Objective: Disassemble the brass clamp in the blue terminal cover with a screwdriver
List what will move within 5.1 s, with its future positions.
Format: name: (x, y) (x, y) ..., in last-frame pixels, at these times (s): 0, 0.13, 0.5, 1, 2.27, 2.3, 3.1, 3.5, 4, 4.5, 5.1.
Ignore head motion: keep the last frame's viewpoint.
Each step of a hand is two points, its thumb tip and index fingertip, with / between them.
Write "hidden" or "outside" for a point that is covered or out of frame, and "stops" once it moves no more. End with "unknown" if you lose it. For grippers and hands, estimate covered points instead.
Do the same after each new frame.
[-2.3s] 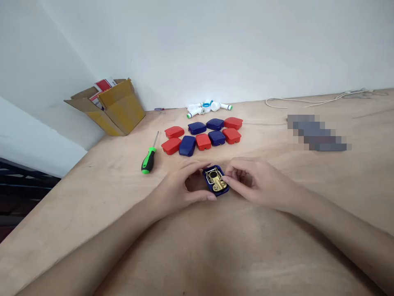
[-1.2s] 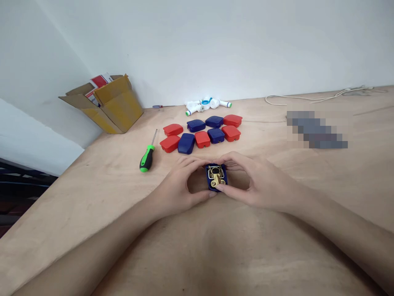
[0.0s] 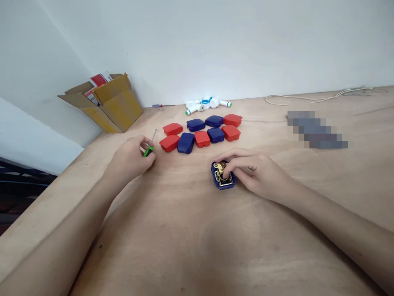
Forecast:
green and black screwdriver: (148, 151) (149, 151) (193, 158) (208, 162) (239, 103) (239, 104) hidden hidden hidden (224, 105) (224, 106)
left hand: (154, 156)/(152, 149) (155, 150)/(152, 146) (198, 155)/(187, 160) (208, 161)/(208, 166) (224, 192)/(218, 163) stops
right hand: (236, 168)/(226, 180) (234, 168)/(224, 176) (224, 177)/(210, 172) (216, 182)/(202, 183) (241, 102)/(245, 60) (241, 101)/(246, 58) (232, 103)/(227, 65) (215, 85)/(214, 71) (226, 54)/(220, 65) (216, 74)/(218, 65) (237, 62)/(216, 65)

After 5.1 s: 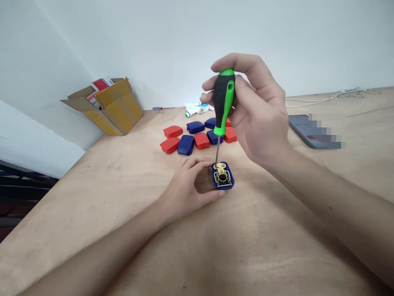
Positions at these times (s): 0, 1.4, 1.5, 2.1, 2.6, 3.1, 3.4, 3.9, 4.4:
right hand: (233, 71)/(215, 74) (229, 73)/(215, 72) (219, 80)/(217, 74) (219, 79)/(210, 70) (208, 91)/(214, 76) (216, 87)/(217, 73) (206, 99)/(221, 69) (223, 80)/(222, 67) (232, 71)/(223, 72)

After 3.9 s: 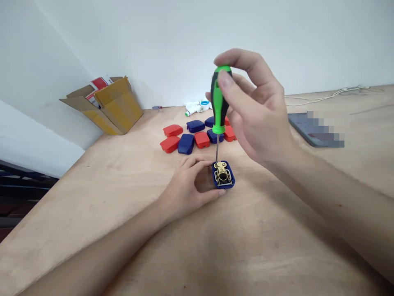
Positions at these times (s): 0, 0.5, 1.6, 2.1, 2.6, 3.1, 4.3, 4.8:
green and black screwdriver: (219, 111) (221, 111) (223, 111) (221, 112) (239, 99) (234, 106) (233, 107) (236, 106)
right hand: (223, 76)/(221, 63) (232, 67)/(223, 67) (228, 74)/(214, 66) (214, 83)/(211, 69) (253, 64)/(236, 35) (246, 69)/(230, 50) (245, 65)/(234, 60) (257, 51)/(232, 61)

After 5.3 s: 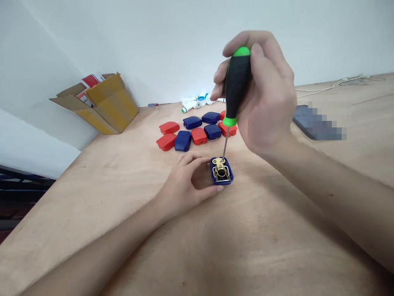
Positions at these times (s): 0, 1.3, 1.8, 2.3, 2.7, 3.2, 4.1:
right hand: (256, 38)/(230, 59) (232, 51)/(224, 51) (238, 46)/(220, 56) (222, 56)/(225, 62) (223, 60)/(216, 64) (223, 65)/(215, 50) (230, 58)/(226, 52)

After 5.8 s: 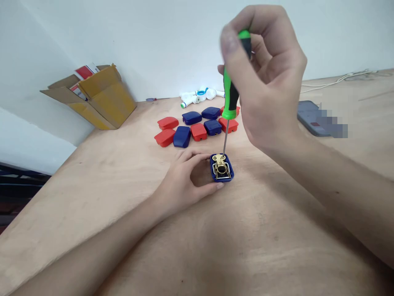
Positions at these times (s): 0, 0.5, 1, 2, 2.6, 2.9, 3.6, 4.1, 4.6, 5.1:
green and black screwdriver: (232, 90) (224, 90) (225, 61) (147, 142) (151, 154) (153, 150) stops
left hand: (222, 184)/(216, 156) (223, 184)/(217, 156) (212, 165)/(204, 156) (154, 139)/(143, 157) (149, 140)/(142, 151) (196, 175)/(200, 155) (212, 184)/(214, 156) (212, 185)/(213, 156) (214, 182)/(213, 162) (214, 183)/(215, 161)
right hand: (234, 39)/(231, 53) (211, 62)/(201, 53) (242, 6)/outside (223, 184)/(213, 150) (220, 181)/(219, 162) (221, 181)/(218, 159) (218, 181)/(219, 159) (217, 181)/(219, 162) (218, 174)/(220, 162) (224, 172)/(221, 154)

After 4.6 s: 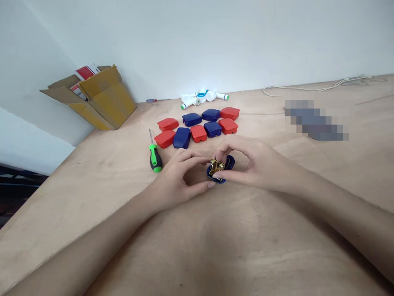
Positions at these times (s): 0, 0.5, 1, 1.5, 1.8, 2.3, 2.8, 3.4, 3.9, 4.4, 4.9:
blue terminal cover: (221, 170) (220, 171) (217, 171) (216, 171) (216, 171) (213, 171) stops
brass clamp: (217, 168) (217, 165) (211, 166) (209, 165) (209, 163) (207, 163) stops
left hand: (213, 184)/(213, 163) (214, 185)/(214, 162) (213, 183)/(214, 163) (212, 183)/(211, 167) (206, 173)/(210, 156) (207, 168)/(214, 153) (209, 169)/(215, 151) (209, 170)/(214, 152) (209, 170)/(212, 154) (208, 169)/(210, 157) (208, 170)/(210, 158)
right hand: (218, 176)/(220, 164) (224, 174)/(221, 156) (219, 176)/(216, 156) (214, 176)/(216, 158) (213, 173)/(216, 159) (214, 169)/(212, 166) (214, 166)/(213, 167) (214, 167)/(211, 165) (213, 162)/(212, 161) stops

